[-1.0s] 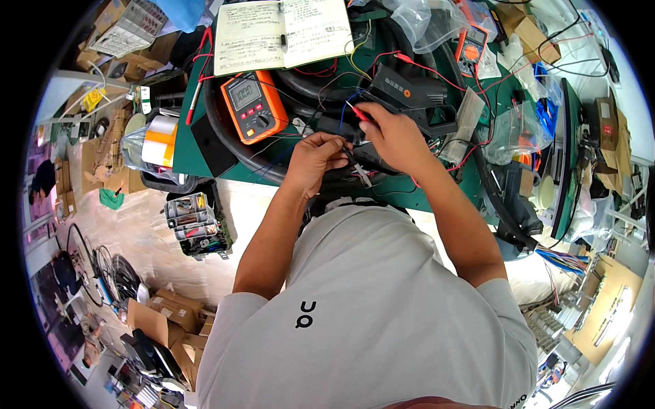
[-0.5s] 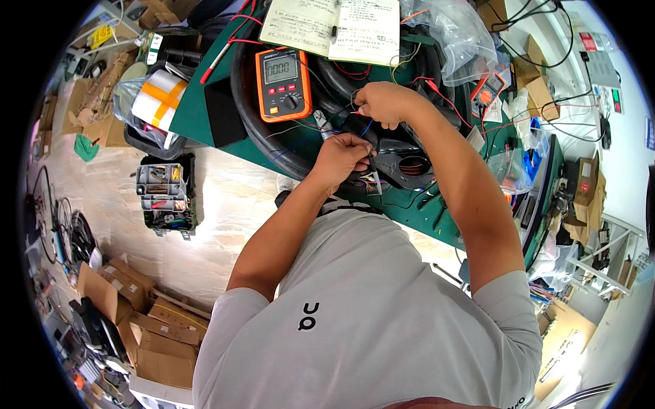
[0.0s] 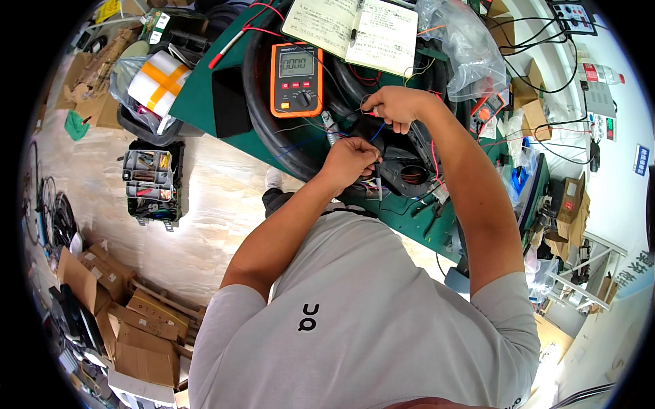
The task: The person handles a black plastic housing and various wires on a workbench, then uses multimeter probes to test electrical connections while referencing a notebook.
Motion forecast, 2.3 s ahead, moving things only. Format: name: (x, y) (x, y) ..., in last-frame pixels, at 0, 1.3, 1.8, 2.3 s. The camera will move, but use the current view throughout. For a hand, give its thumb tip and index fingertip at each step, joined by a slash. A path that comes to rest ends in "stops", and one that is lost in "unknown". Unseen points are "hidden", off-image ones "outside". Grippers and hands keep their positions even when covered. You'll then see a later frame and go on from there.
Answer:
left hand: (377, 152)/(377, 156) (371, 152)/(372, 155) (366, 151)/(364, 153) (365, 149)/(362, 149)

